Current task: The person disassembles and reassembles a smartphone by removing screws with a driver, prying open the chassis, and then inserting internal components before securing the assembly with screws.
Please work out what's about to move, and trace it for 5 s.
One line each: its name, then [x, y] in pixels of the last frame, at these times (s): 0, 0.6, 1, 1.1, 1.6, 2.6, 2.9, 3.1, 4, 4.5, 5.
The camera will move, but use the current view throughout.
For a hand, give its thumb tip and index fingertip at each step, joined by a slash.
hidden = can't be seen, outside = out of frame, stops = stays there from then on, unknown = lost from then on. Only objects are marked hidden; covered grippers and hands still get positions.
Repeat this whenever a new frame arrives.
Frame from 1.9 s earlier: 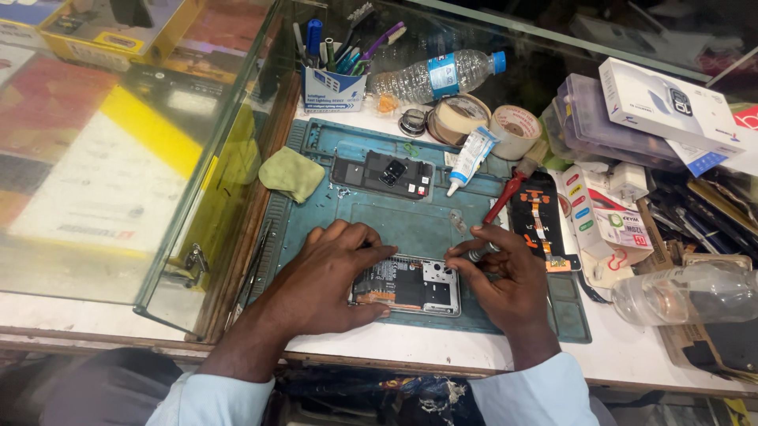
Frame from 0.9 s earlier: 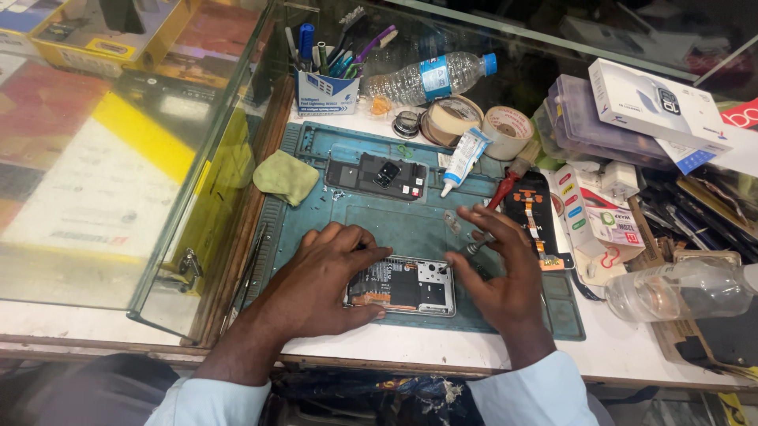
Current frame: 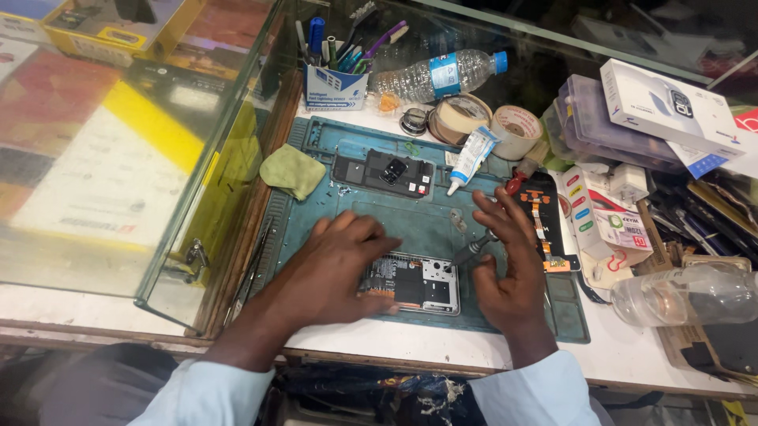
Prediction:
small silver-grey precision screwdriver: [476, 246] [479, 249] [476, 245] [472, 249] [476, 250] [476, 245] [482, 239] [490, 238] [534, 226] stops
left hand: [391, 311]/[403, 241] [442, 244]/[453, 198] [441, 257]/[467, 214] [428, 234]/[450, 208] [449, 229]/[459, 218] [404, 205]/[431, 204] [423, 221]/[432, 211] [430, 226]/[432, 216] [435, 253]/[436, 240] stops
right hand: [483, 259]/[477, 212] [465, 267]/[475, 219] [465, 266]/[472, 214] [467, 265]/[471, 214] [464, 266]/[471, 214] [464, 264]/[474, 214] [467, 253]/[491, 203] [475, 252]/[501, 197] [509, 229]/[522, 211] [516, 228]/[520, 225] [512, 227]/[516, 228]

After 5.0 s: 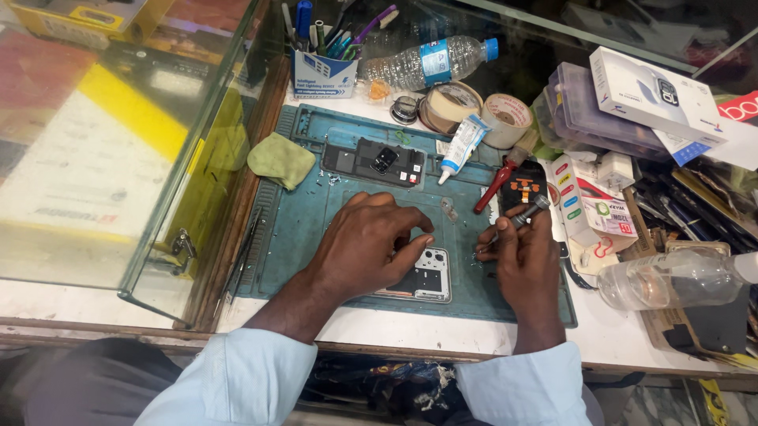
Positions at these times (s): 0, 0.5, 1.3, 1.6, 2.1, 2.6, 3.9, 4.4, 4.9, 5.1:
small silver-grey precision screwdriver: [523, 217] [531, 217] [490, 229] [483, 224] [478, 227] [473, 230] [464, 229] [460, 227] [455, 231] [449, 229]
left hand: [425, 242]/[425, 234] [424, 238]/[423, 236] [407, 237]/[409, 225] [398, 240]/[407, 229] [401, 247]/[414, 235] [401, 248]/[414, 235] [406, 252]/[418, 240] [406, 255]/[417, 245] [407, 252]/[424, 235] [405, 253]/[435, 222]
right hand: [503, 219]/[507, 219] [509, 217]/[512, 214] [468, 236]/[475, 216] [461, 237]/[467, 216] [455, 241]/[459, 222] [453, 244]/[456, 225] [436, 245]/[453, 227] [442, 245]/[451, 213] [433, 246]/[456, 206] [441, 239]/[453, 201]

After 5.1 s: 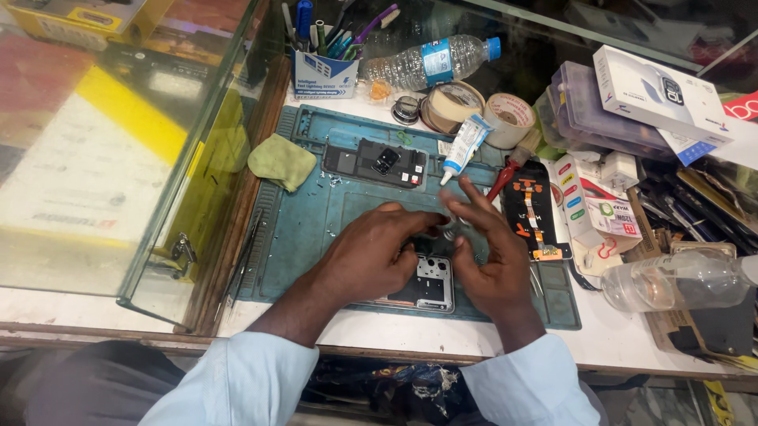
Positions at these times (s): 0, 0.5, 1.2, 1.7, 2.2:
left hand: [406, 256]/[435, 225] [399, 238]/[433, 202] [392, 226]/[426, 197] [401, 242]/[433, 213] [404, 251]/[428, 229]
right hand: [442, 242]/[454, 204] [441, 246]/[457, 212] [450, 245]/[453, 204] [457, 242]/[459, 201] [459, 244]/[459, 203]

